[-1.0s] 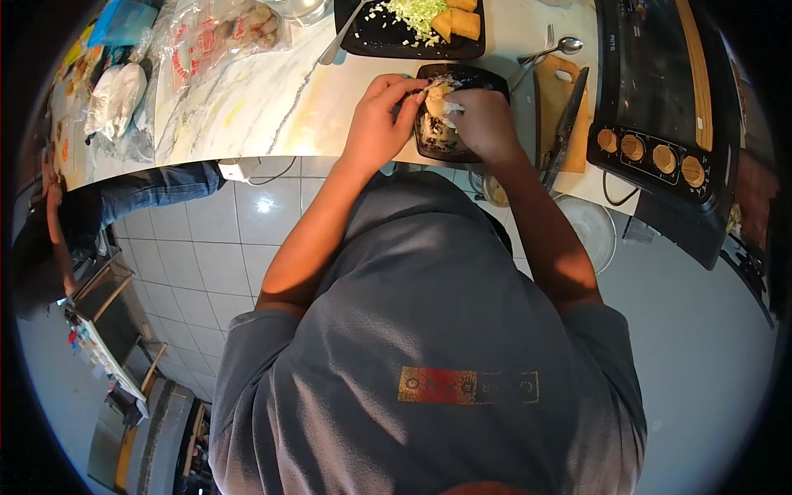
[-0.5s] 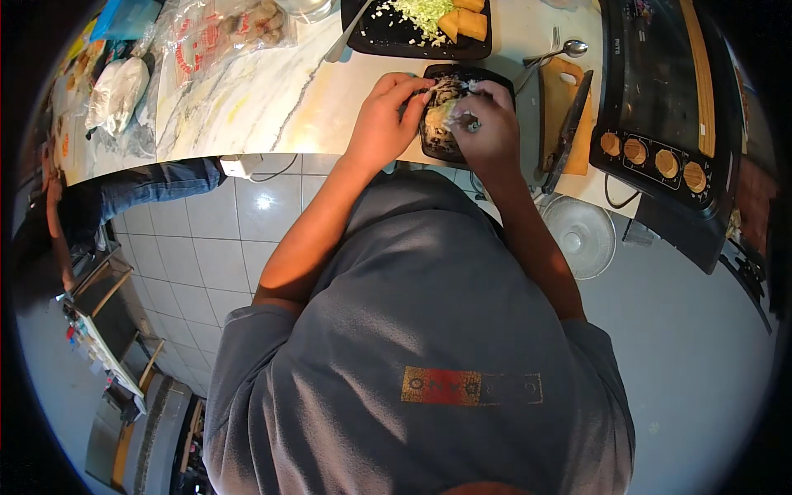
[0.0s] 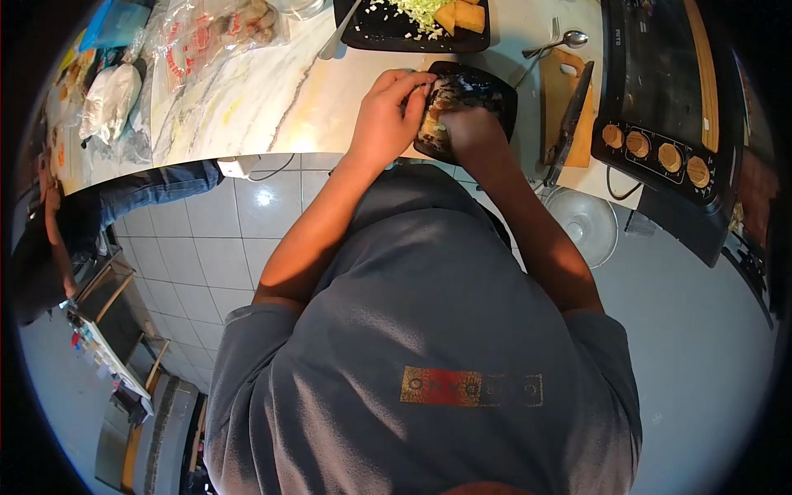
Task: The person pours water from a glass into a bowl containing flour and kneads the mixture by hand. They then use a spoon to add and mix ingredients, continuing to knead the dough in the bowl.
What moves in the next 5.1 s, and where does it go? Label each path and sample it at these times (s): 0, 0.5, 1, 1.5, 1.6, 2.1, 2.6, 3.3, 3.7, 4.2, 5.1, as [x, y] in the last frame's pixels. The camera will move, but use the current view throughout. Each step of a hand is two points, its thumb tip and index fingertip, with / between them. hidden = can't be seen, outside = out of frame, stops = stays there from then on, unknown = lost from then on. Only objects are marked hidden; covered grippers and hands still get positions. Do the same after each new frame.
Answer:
lump of pale dough: [436, 124] [449, 113] [447, 126] [463, 120] [461, 120] [457, 115] [478, 120] [465, 118] [447, 109] [449, 111] [443, 115]
pinch of chopped green cabbage: hidden hidden outside outside outside outside [480, 103] hidden hidden hidden hidden
left hand: [425, 88]/[432, 75] [425, 89]/[431, 77] outside outside outside outside [476, 86]/[481, 78] [448, 112]/[463, 95] [432, 102]/[441, 89] stops
right hand: [448, 125]/[443, 118] [472, 124]/[463, 104] [458, 136]/[451, 110] [472, 128]/[470, 98] [470, 133]/[467, 101] [473, 124]/[461, 99] [509, 113]/[510, 84] [475, 121]/[474, 91] [457, 109]/[449, 93] [457, 115]/[452, 96] [458, 113]/[460, 93]

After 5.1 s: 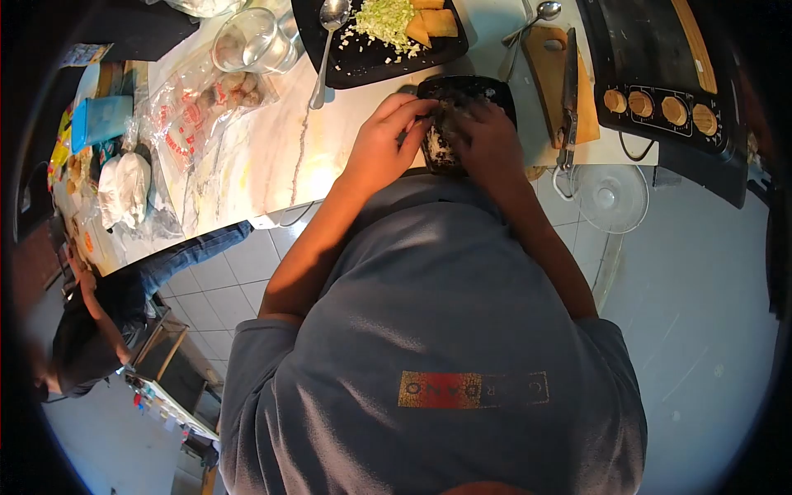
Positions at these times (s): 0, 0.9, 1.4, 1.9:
left hand: [424, 122]/[435, 104] [422, 112]/[412, 90] [420, 112]/[408, 90] [412, 121]/[395, 101]
right hand: [458, 125]/[454, 105] [467, 127]/[451, 111] [461, 125]/[447, 115] [460, 118]/[441, 94]

